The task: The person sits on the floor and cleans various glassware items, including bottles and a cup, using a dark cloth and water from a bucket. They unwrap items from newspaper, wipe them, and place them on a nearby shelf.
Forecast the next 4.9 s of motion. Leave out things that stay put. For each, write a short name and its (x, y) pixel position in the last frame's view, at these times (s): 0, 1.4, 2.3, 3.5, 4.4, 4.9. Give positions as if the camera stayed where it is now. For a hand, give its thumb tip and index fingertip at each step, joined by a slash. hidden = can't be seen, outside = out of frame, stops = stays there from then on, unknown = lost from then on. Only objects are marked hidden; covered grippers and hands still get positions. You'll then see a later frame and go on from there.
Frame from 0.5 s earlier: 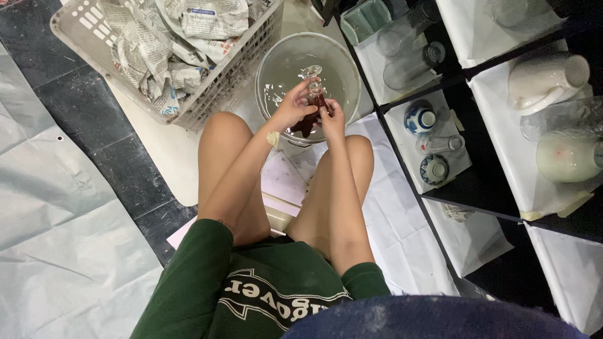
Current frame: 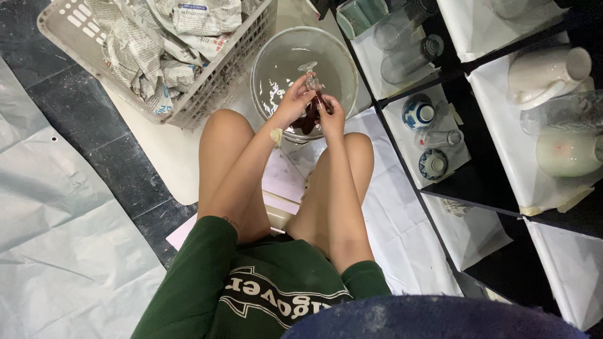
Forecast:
clear glass bottle with flared end: (312, 83) (342, 45) (334, 51) (338, 53) stops
dark reddish-brown cloth: (310, 116) (331, 68) (326, 74) (330, 76) (323, 82) (320, 86)
left hand: (313, 94)/(313, 74) (340, 69)/(336, 31) (332, 73)/(326, 36) (333, 81)/(331, 40) stops
right hand: (319, 103)/(319, 98) (345, 66)/(346, 56) (337, 72)/(338, 62) (337, 77)/(340, 66) (330, 78)/(332, 62) (330, 78)/(331, 65)

